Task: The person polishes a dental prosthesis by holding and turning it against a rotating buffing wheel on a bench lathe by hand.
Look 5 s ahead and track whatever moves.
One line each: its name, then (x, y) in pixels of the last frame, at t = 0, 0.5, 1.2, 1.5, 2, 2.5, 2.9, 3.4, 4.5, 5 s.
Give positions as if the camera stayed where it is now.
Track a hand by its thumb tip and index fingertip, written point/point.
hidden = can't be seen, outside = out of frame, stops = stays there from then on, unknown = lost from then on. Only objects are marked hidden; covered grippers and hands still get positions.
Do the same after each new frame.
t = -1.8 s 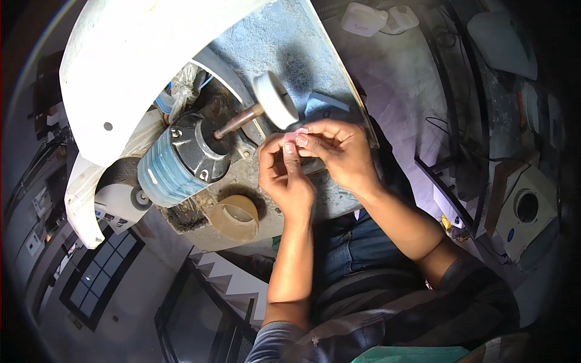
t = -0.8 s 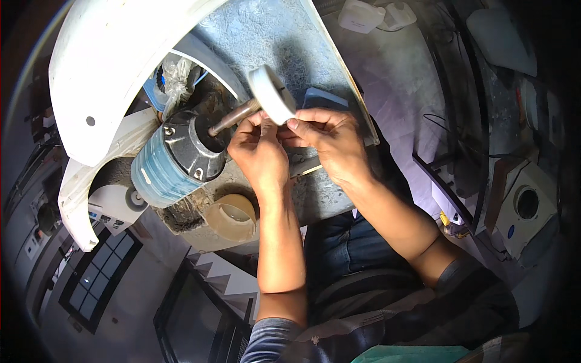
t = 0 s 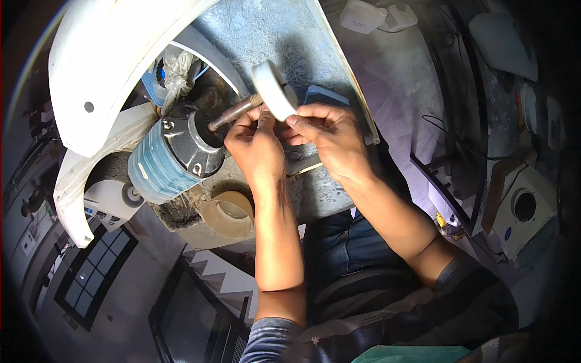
small pink dental prosthesis: (281, 123) (281, 122) (281, 125) (284, 121) (291, 130) (290, 133) (291, 133) (290, 135) (292, 137) (295, 137)
left hand: (265, 104)/(274, 104) (265, 105)/(273, 102) (264, 115)/(271, 115) (265, 104)/(275, 104) (279, 128)/(278, 126) (281, 132)/(281, 133) (283, 133)/(283, 133) unknown
right hand: (292, 116)/(287, 112) (292, 118)/(289, 114) (293, 123)/(289, 118) (296, 116)/(291, 111) (298, 133)/(292, 125) (299, 129)/(293, 128) (299, 129)/(295, 129) (298, 129)/(295, 130) (300, 129)/(296, 131) (303, 128)/(299, 131)

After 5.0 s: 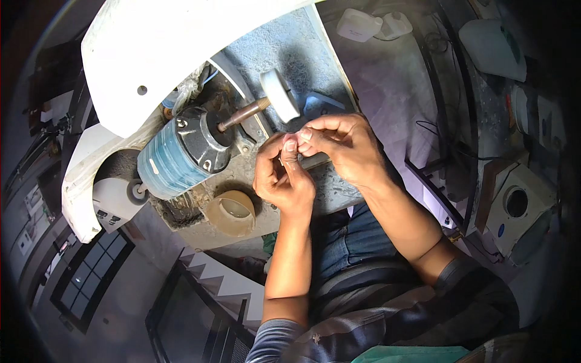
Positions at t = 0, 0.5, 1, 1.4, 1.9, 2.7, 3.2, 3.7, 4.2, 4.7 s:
small pink dental prosthesis: (297, 138) (301, 139) (319, 145) (382, 156) (386, 191) (295, 165) (293, 166) (294, 131) (300, 106) (305, 102)
right hand: (305, 130)/(301, 132) (309, 132)/(305, 134) (329, 138)/(323, 136) (394, 146)/(383, 145) (403, 184)/(392, 184) (379, 153)/(384, 149) (328, 165)/(326, 158) (308, 125)/(303, 120) (304, 102)/(300, 98) (309, 95)/(305, 96)

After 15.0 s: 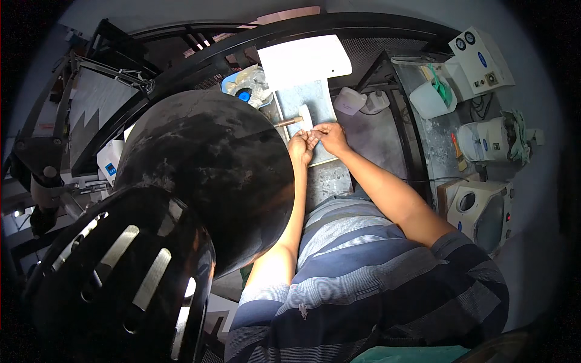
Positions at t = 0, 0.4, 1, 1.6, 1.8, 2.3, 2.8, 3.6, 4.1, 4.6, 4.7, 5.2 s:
small pink dental prosthesis: (311, 132) (308, 132) (312, 132) (310, 132) (311, 132) (299, 137) (307, 144) (315, 141) (308, 137) stops
left hand: (304, 129)/(308, 126) (304, 129)/(307, 126) (308, 130)/(304, 127) (304, 130)/(307, 128) (304, 129)/(308, 128) (296, 136)/(296, 133) (304, 143)/(304, 142) (316, 148)/(313, 140) (306, 137)/(305, 134) (304, 131)/(304, 128) stops
right hand: (314, 130)/(313, 127) (313, 130)/(312, 130) (317, 128)/(316, 126) (316, 129)/(315, 127) (316, 129)/(315, 128) (310, 136)/(308, 133) (313, 146)/(309, 139) (320, 143)/(317, 136) (311, 131)/(308, 131) stops

